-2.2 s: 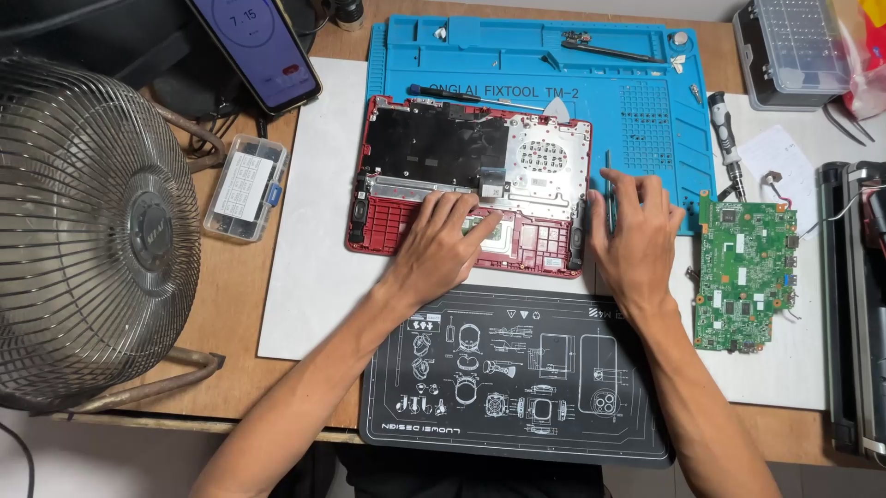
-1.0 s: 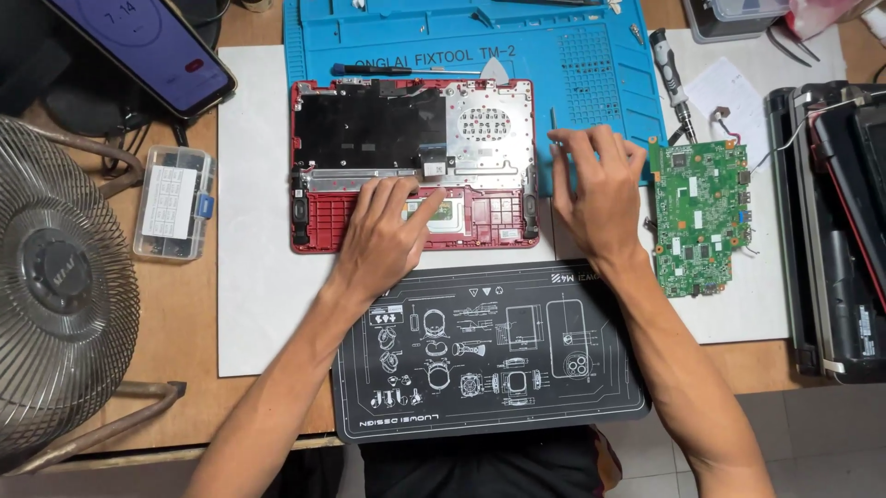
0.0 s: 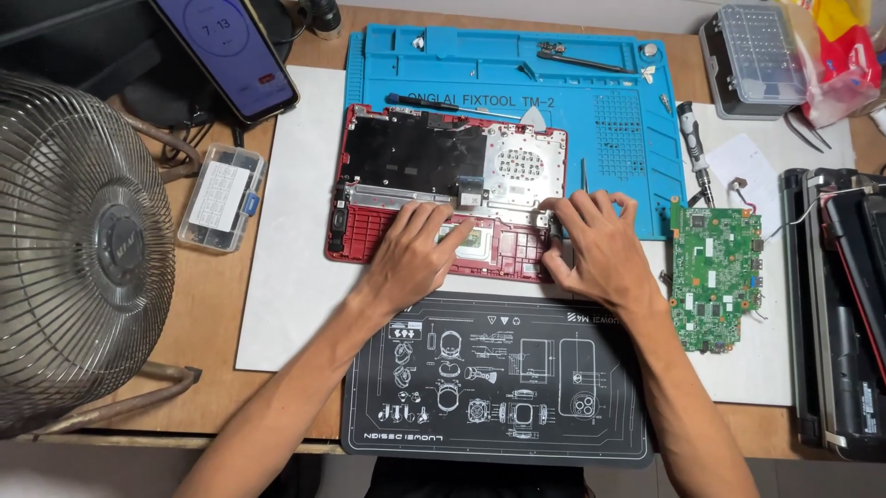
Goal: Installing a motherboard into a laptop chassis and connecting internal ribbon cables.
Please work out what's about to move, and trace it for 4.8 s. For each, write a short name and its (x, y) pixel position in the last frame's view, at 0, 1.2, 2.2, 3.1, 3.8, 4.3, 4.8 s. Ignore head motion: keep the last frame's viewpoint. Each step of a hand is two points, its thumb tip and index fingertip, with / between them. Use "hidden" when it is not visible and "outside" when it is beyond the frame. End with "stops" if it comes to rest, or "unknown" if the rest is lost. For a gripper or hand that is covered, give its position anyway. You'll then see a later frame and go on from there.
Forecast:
red laptop chassis: (448, 194) (449, 208) (456, 221) stops
green motherboard: (714, 277) (714, 277) (714, 277) (714, 277) (716, 258) (717, 259) (685, 209)
left hand: (445, 239)/(470, 223) (332, 173)/(333, 158) (362, 179)/(359, 165) (371, 185)/(367, 171) (646, 251)/(643, 238) (707, 266)/(668, 230) (626, 230)/(642, 267)
right hand: (558, 246)/(545, 211) (558, 210)/(559, 198) (559, 217)/(573, 224) (552, 218)/(566, 215) (646, 268)/(738, 237) (673, 276)/(766, 238) (632, 250)/(729, 191)

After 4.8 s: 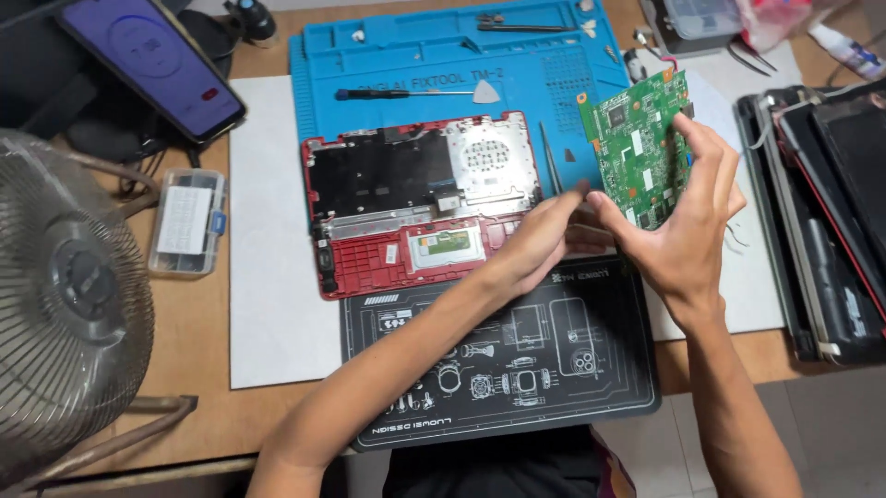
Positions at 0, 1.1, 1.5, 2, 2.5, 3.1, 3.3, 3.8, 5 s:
green motherboard: (641, 149) (378, 155) (371, 149) (362, 148) (368, 147) (368, 155) (368, 155) stops
left hand: (589, 181)/(612, 215) (312, 160)/(312, 138) (307, 157)/(302, 134) (291, 152)/(285, 140) (303, 167)/(294, 135) (301, 170)/(296, 139) stops
right hand: (595, 196)/(676, 121) (464, 153)/(457, 116) (462, 157)/(449, 122) (448, 147)/(438, 115) (448, 151)/(438, 120) (444, 153)/(437, 129) stops

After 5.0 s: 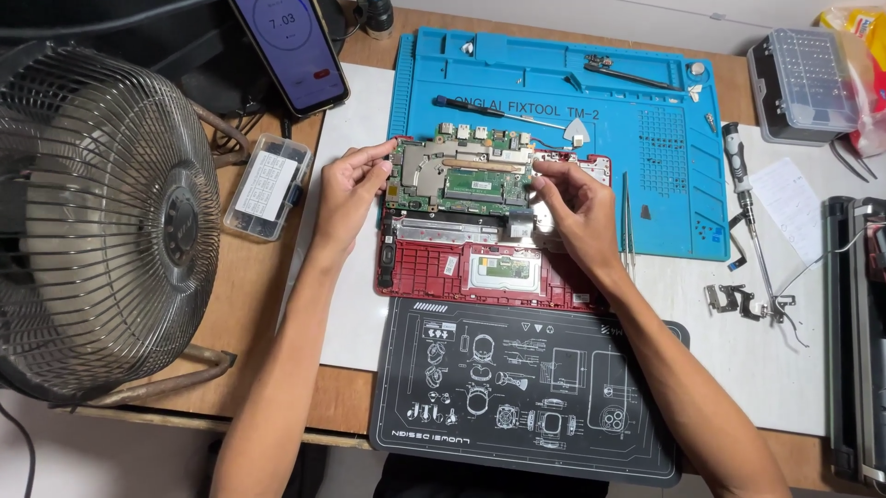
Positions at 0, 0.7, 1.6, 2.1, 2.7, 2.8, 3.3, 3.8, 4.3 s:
right hand: (532, 180)/(529, 162) (534, 180)/(530, 165) (532, 181)/(529, 168) (532, 183)/(528, 171) (521, 195)/(528, 173) stops

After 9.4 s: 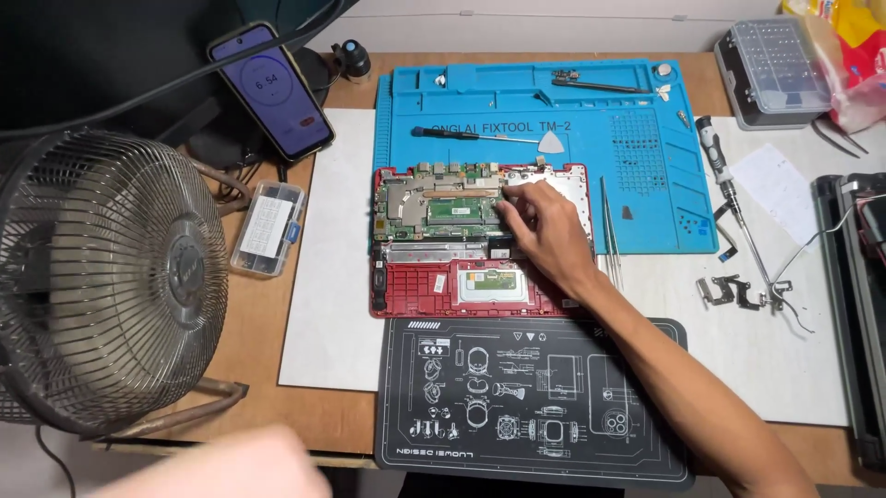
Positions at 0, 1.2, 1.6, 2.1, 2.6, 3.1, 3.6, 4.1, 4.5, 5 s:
left hand: outside/(309, 441) (533, 173)/(526, 174) (462, 184)/(470, 181) (448, 244)/(465, 231) (459, 253)/(478, 236) (456, 253)/(472, 238) (472, 258)/(484, 236) (473, 259)/(484, 243) stops
right hand: (501, 210)/(503, 194) (548, 176)/(548, 154) (548, 182)/(541, 157) (545, 192)/(533, 171) (521, 232)/(508, 222) (521, 247)/(512, 240) (513, 255)/(509, 239) stops

